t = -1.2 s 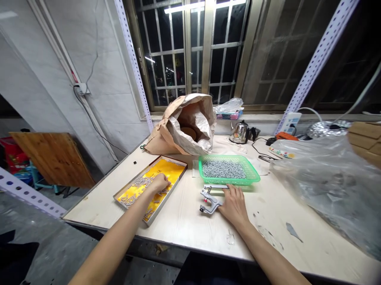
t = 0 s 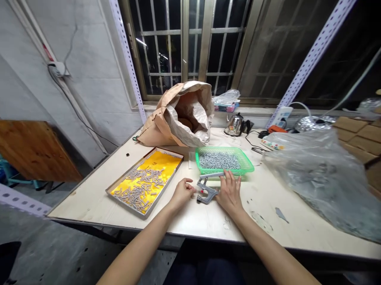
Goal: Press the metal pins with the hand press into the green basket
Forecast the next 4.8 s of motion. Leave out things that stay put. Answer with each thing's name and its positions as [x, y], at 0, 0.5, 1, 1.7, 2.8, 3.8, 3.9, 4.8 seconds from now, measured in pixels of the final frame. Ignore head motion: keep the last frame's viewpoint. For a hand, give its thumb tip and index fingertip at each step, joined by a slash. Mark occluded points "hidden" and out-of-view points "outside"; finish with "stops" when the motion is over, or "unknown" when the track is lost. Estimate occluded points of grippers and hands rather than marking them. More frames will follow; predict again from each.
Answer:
small metal pin: [197, 190] [200, 191] [201, 194] [199, 194] [203, 152] hidden hidden hidden
small metal pin: hidden hidden hidden hidden hidden [178, 160] [187, 177] [199, 194]
left hand: [198, 189]/[194, 183] [201, 193]/[198, 179] [204, 197]/[200, 176] [191, 173]/[190, 176] [206, 155]/[201, 152] [179, 161]/[179, 163] [188, 175]/[187, 173] [200, 197]/[197, 180]
right hand: [220, 188]/[219, 177] [219, 188]/[219, 175] [219, 188]/[219, 175] [218, 191]/[218, 188] [215, 192]/[217, 181] [215, 190]/[216, 181] [215, 188]/[217, 179] [215, 190]/[216, 177]

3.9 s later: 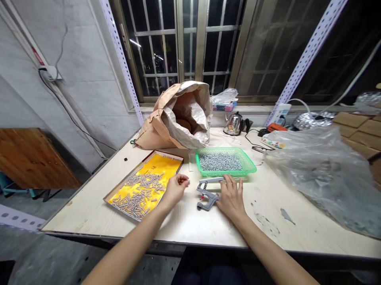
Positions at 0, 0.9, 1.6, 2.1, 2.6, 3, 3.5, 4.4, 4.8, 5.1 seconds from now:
small metal pin: [188, 181] [201, 198] [199, 202] [199, 203] [201, 194] [204, 202] hidden hidden hidden hidden
small metal pin: hidden hidden hidden hidden hidden hidden hidden [192, 189] [203, 196] [205, 201]
left hand: [189, 178]/[187, 177] [202, 201]/[198, 184] [203, 205]/[195, 183] [204, 204]/[195, 182] [190, 179]/[190, 185] [204, 200]/[200, 205] [182, 151]/[183, 150] [193, 184]/[192, 185] [204, 192]/[201, 193] [208, 200]/[205, 203]
right hand: [217, 191]/[218, 182] [217, 193]/[218, 179] [215, 194]/[215, 184] [216, 192]/[217, 180] [216, 192]/[219, 190] [218, 191]/[222, 181] [221, 196]/[223, 185] [220, 195]/[223, 183] stops

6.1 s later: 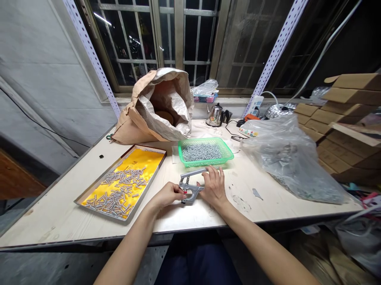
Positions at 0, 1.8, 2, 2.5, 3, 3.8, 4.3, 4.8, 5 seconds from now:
small metal pin: hidden hidden hidden [178, 181] [183, 189] [182, 194] [182, 197] [182, 195] [184, 189]
left hand: [188, 199]/[186, 199] [165, 154]/[166, 154] [162, 156]/[162, 155] [180, 178]/[175, 173] [186, 191]/[181, 176] [186, 194]/[178, 174] [186, 200]/[181, 176] [185, 192]/[179, 172] [177, 175]/[175, 173]
right hand: [200, 181]/[201, 174] [195, 182]/[201, 172] [195, 182]/[201, 172] [197, 182]/[201, 169] [200, 183]/[201, 169] [195, 181]/[199, 169] [196, 185]/[200, 165] [196, 183]/[200, 171] [198, 184]/[200, 182]

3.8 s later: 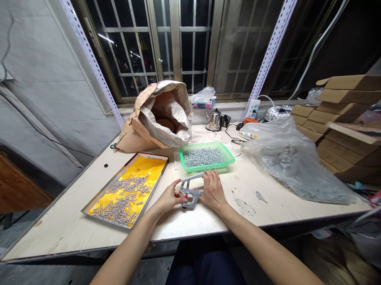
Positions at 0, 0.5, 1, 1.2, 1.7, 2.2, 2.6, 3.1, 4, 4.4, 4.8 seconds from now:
small metal pin: [185, 199] [186, 203] [186, 201] [188, 195] [186, 200] [190, 154] hidden hidden hidden hidden hidden
left hand: [190, 200]/[181, 180] [190, 205]/[184, 182] [188, 198]/[181, 178] [180, 181]/[178, 179] [189, 199]/[186, 204] [188, 156]/[186, 154] [142, 167]/[143, 166] [145, 176]/[144, 177] [188, 194]/[185, 196] [190, 196]/[187, 196] [188, 198]/[186, 198]
right hand: [198, 187]/[201, 174] [199, 190]/[202, 170] [199, 188]/[202, 176] [201, 189]/[203, 187] [196, 188]/[202, 182] [199, 188]/[204, 178] [199, 189]/[203, 179] [199, 190]/[203, 179] [200, 187]/[201, 174] [202, 188]/[204, 172] [200, 186]/[203, 178]

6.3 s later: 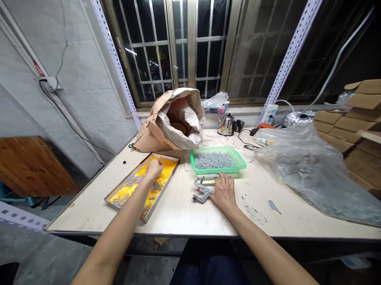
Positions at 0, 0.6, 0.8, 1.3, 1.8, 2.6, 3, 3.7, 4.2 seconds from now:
small metal pin: hidden hidden hidden [188, 188] [196, 193] [193, 194] [194, 197] hidden hidden
left hand: [163, 166]/[164, 166] [157, 169]/[157, 168] [158, 174]/[157, 172] [188, 186]/[187, 186] [197, 194]/[193, 182] [190, 187]/[185, 175] [197, 194]/[194, 198] [181, 164]/[181, 162] [152, 191]/[156, 191]
right hand: [208, 190]/[215, 179] [208, 190]/[215, 181] [209, 191]/[214, 181] [207, 189]/[213, 177] [209, 189]/[214, 175] [210, 190]/[213, 184] [208, 188]/[211, 183] [216, 192]/[221, 183] [213, 192]/[219, 183]

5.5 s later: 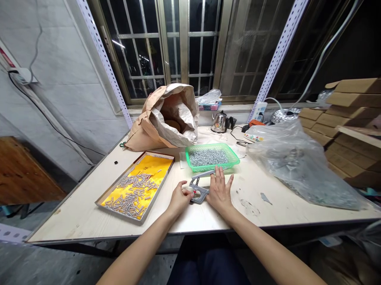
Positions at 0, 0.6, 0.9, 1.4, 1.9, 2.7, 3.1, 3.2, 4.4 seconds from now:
small metal pin: hidden hidden hidden hidden hidden [147, 180] [192, 195] stops
left hand: [196, 194]/[188, 182] [193, 194]/[186, 181] [185, 183]/[185, 185] [192, 187]/[190, 191] [163, 176]/[163, 176] [149, 186]/[150, 184] [196, 194]/[191, 195] [199, 195]/[193, 197] [198, 199]/[195, 198]
right hand: [209, 190]/[212, 174] [208, 187]/[210, 179] [208, 186]/[209, 185] [209, 190]/[212, 179] [207, 194]/[215, 185] [207, 194]/[213, 185] [210, 189]/[210, 175] [210, 190]/[210, 174] [210, 190]/[215, 174]

